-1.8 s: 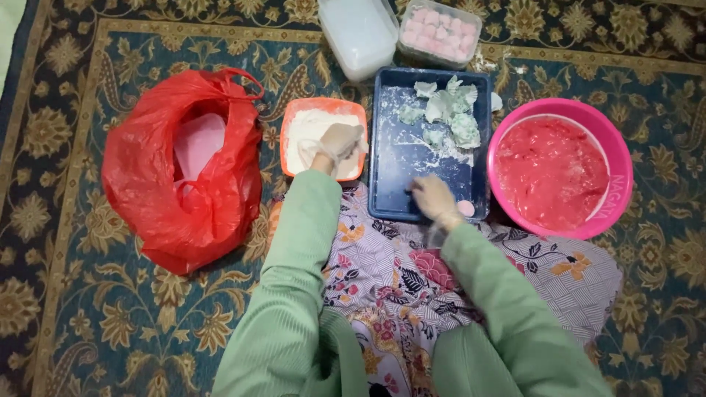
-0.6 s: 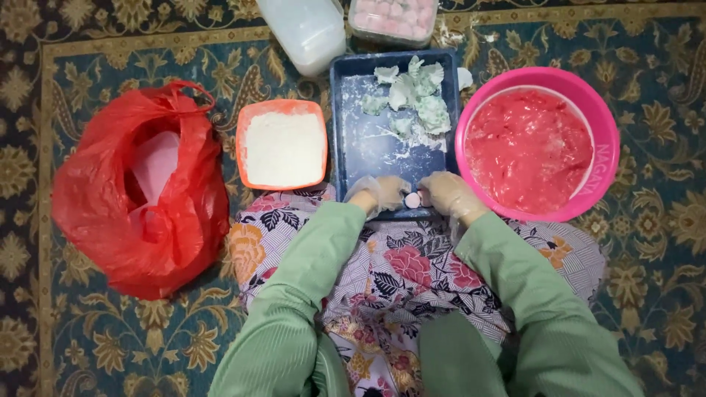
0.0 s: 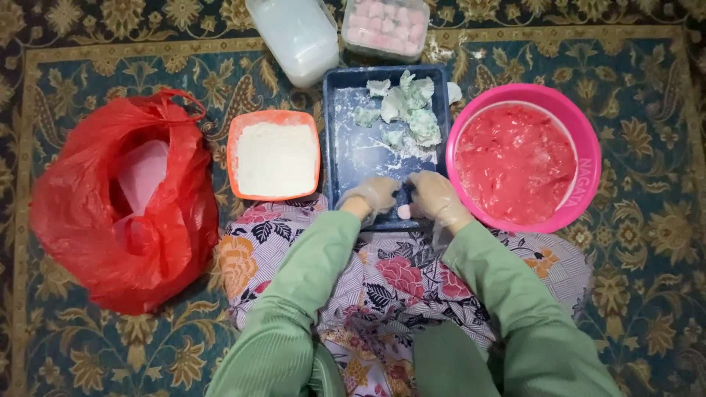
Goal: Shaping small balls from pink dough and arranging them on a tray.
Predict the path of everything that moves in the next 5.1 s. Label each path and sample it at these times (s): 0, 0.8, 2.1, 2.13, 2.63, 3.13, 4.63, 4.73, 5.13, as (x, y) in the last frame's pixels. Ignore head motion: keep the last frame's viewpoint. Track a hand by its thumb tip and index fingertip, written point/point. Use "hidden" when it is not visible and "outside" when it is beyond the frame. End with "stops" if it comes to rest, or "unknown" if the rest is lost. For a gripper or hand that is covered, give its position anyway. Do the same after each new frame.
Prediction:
stretchy piece of bright pink dough: hidden hidden (493, 150) (494, 149) (488, 129) (480, 133) hidden hidden hidden
left hand: (393, 203)/(399, 194) (413, 192)/(418, 190) (514, 165)/(518, 134) (511, 160)/(512, 138) (499, 137)/(490, 141) (494, 142)/(476, 139) (416, 159)/(425, 145) (415, 158)/(424, 141) (421, 168)/(431, 160)
right hand: (412, 194)/(407, 187) (470, 171)/(463, 151) (502, 147)/(498, 142) (502, 145)/(503, 136) (493, 166)/(495, 142) (467, 159)/(464, 168) (427, 159)/(406, 128) (474, 126)/(429, 109) (469, 127)/(426, 114)

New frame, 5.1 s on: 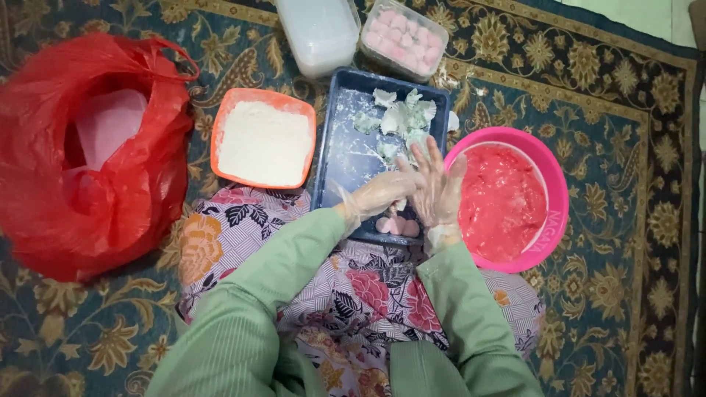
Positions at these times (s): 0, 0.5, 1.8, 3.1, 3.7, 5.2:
stretchy piece of bright pink dough: hidden (417, 221) (418, 231) (401, 162) stops
left hand: (413, 188)/(423, 181) (435, 228)/(427, 229) (429, 240)/(423, 238) (404, 151)/(401, 151) (406, 152)/(403, 157) (411, 152)/(406, 155)
right hand: (469, 159)/(429, 137) (479, 161)/(452, 148) (475, 154)/(461, 142) (388, 172)/(404, 143) (403, 161)/(410, 154) (400, 165)/(408, 156)

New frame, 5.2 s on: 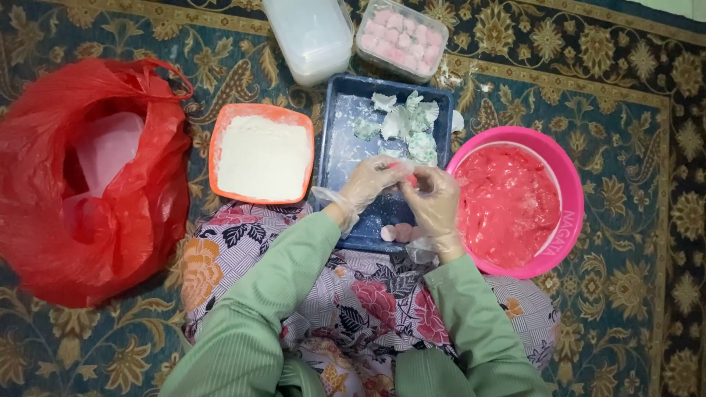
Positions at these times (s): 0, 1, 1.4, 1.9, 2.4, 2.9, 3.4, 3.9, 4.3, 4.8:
stretchy piece of bright pink dough: (406, 175) (408, 161) (404, 166) (406, 172) (414, 161) (411, 165) (405, 169) (407, 167) (412, 159) (413, 161)
left hand: (410, 165)/(406, 167) (397, 149)/(399, 150) (403, 161)/(405, 161) (411, 165)/(408, 169) (388, 144)/(389, 146) (401, 160)/(410, 161) (405, 156)/(409, 161) (399, 152)/(400, 156) (387, 139)/(390, 145) (405, 155)/(410, 160)
right hand: (400, 179)/(408, 169) (428, 165)/(431, 153) (396, 179)/(419, 152) (403, 176)/(414, 168) (438, 165)/(444, 166) (408, 174)/(408, 163) (395, 177)/(412, 156) (410, 175)/(421, 168) (444, 166)/(443, 166) (402, 178)/(401, 165)

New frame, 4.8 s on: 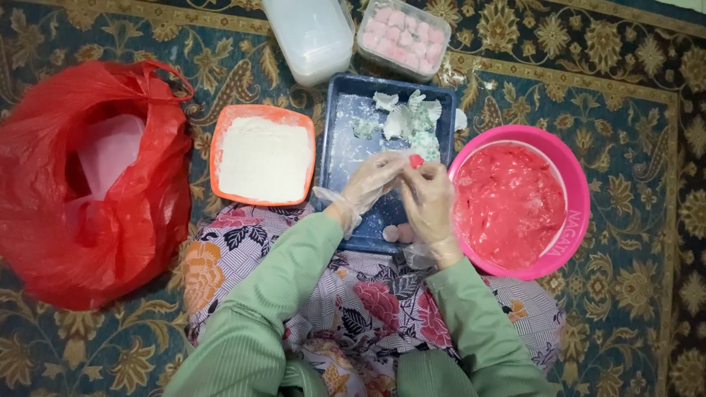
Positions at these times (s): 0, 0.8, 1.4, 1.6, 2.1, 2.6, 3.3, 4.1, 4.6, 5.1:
stretchy piece of bright pink dough: (415, 161) (410, 167) (412, 164) (414, 161) (414, 164) (410, 177) (417, 162) (412, 163) (411, 168) (416, 159)
left hand: (406, 155)/(411, 160) (419, 170)/(412, 155) (399, 147)/(398, 147) (394, 146)/(395, 145) (411, 157)/(415, 156) (418, 166)/(410, 170) (386, 143)/(388, 145) (412, 156)/(415, 163) (409, 160)/(409, 160) (391, 143)/(396, 142)
right hand: (403, 179)/(402, 165) (406, 176)/(415, 167) (431, 172)/(440, 165) (437, 167)/(447, 158) (409, 180)/(415, 159) (400, 183)/(409, 167) (441, 166)/(447, 164) (407, 177)/(436, 144) (406, 175)/(417, 166) (441, 161)/(449, 152)

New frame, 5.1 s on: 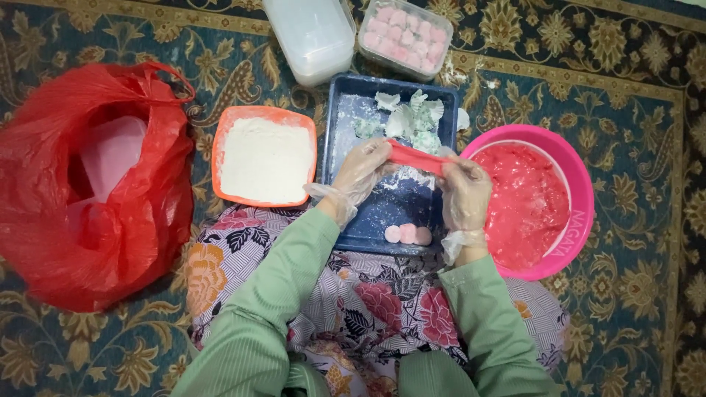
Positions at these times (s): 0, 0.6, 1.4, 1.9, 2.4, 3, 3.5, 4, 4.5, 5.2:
left hand: (392, 143)/(397, 141) (413, 165)/(418, 167) (407, 154)/(407, 156) (399, 146)/(405, 149) (410, 160)/(417, 163) (416, 163)/(414, 168) (402, 150)/(404, 155) (396, 144)/(398, 153) (420, 165)/(426, 169) (413, 161)/(413, 166)
right hand: (442, 161)/(451, 152) (405, 184)/(429, 150) (416, 176)/(430, 167) (450, 159)/(456, 148) (406, 180)/(429, 150) (412, 179)/(423, 170) (426, 170)/(437, 164) (447, 162)/(452, 157) (411, 178)/(423, 163) (408, 179)/(424, 168)

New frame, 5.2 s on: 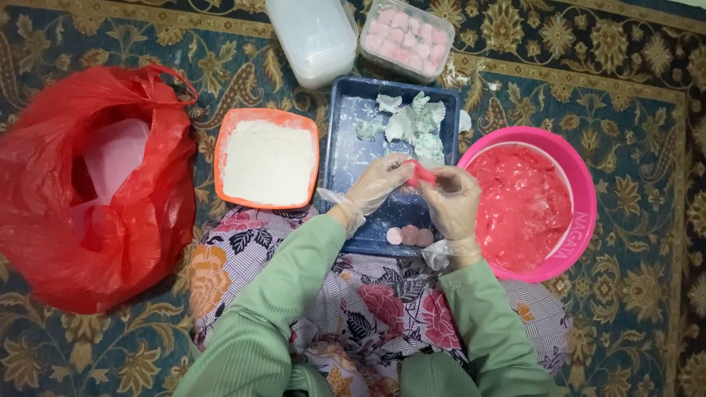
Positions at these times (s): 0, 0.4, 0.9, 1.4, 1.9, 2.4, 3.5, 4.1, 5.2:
left hand: (416, 162)/(416, 168) (407, 152)/(409, 159) (401, 148)/(403, 154) (417, 163)/(429, 167) (425, 166)/(424, 171) (410, 154)/(411, 161) (417, 165)/(421, 168) (416, 162)/(417, 169) (419, 172)/(421, 171)
right hand: (411, 180)/(426, 169) (428, 172)/(439, 166) (448, 166)/(457, 161) (415, 176)/(422, 165) (407, 186)/(418, 166) (428, 175)/(440, 170) (412, 184)/(421, 167) (413, 178)/(423, 170) (423, 175)/(427, 168)

